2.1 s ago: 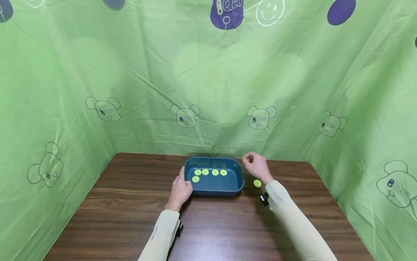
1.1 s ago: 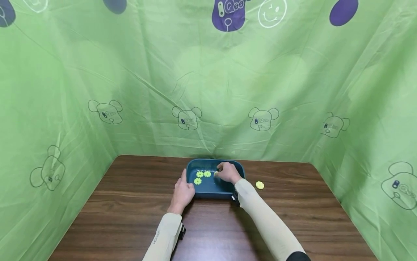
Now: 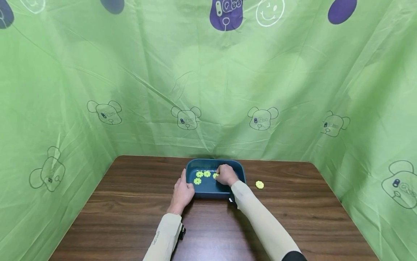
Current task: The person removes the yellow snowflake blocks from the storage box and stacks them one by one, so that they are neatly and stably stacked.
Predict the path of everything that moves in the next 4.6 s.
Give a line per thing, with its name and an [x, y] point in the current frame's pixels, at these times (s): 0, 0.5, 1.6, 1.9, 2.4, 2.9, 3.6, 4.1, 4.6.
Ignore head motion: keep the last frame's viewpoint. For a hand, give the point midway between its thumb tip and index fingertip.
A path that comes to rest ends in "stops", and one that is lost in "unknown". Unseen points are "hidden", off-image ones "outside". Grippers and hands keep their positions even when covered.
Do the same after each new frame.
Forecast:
yellow snowflake block: [216, 175] [215, 176] [252, 167] [257, 172] [261, 181] stops
right hand: [217, 179] [215, 178] [253, 166] [259, 170] [263, 180] [262, 182] stops

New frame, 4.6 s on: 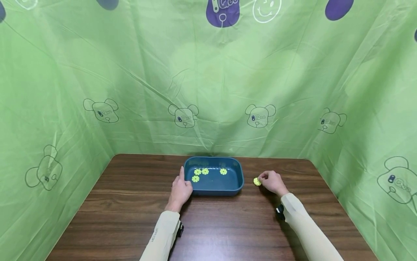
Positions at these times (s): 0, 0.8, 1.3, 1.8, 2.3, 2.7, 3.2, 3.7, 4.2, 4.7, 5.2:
yellow snowflake block: [195, 178] [195, 178] [195, 178] [195, 178] [195, 178] [195, 179] [197, 180] [202, 178] [225, 158] [250, 162] [258, 176]
right hand: [259, 181] [234, 160] [202, 171] [194, 180] [194, 182] [196, 181] [197, 181] [201, 177] [226, 157] [253, 161] [263, 176]

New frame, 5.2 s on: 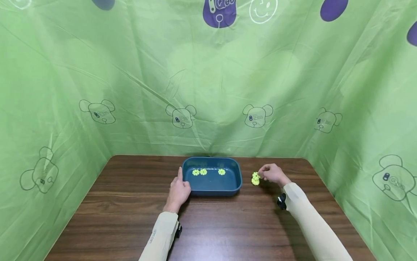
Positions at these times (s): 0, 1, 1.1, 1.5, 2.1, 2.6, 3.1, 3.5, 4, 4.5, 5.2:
right hand: [260, 176] [259, 180] [259, 181] [259, 181] [257, 175] [239, 158] [214, 157] [203, 165] [201, 171] [202, 174] [206, 175]

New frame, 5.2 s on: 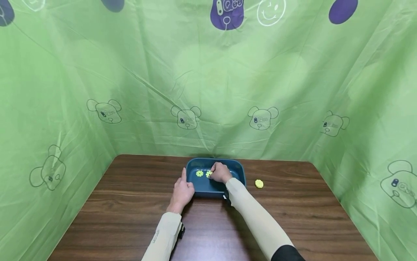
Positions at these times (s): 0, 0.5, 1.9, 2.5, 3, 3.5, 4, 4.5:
yellow snowflake block: [209, 174] [216, 171] [258, 169] [260, 178] [260, 181] stops
right hand: [210, 177] [216, 172] [260, 169] [262, 178] [261, 181] stops

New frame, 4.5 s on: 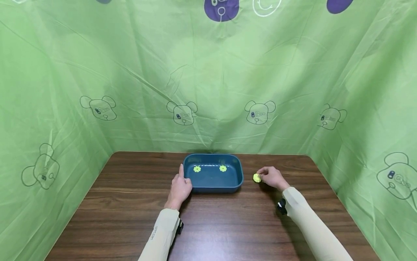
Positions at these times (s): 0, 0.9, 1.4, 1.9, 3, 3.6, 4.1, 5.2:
yellow snowflake block: [223, 168] [223, 168] [223, 168] [223, 168] [221, 168] [221, 169] [222, 165] [256, 169]
right hand: [259, 177] [256, 180] [244, 160] [222, 157] [223, 172] [223, 173] [222, 165] [257, 168]

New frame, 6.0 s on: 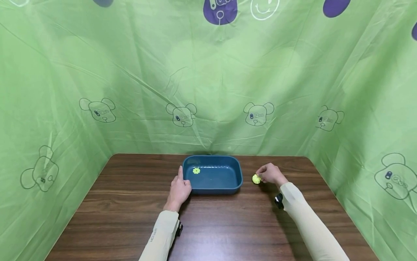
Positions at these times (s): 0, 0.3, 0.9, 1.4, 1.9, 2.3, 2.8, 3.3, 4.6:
yellow snowflake block: [196, 171] [196, 171] [196, 171] [196, 171] [196, 171] [196, 171] [196, 171] [196, 172] [251, 168]
right hand: [258, 177] [258, 178] [258, 178] [256, 175] [234, 158] [205, 162] [195, 172] [195, 174] [251, 166]

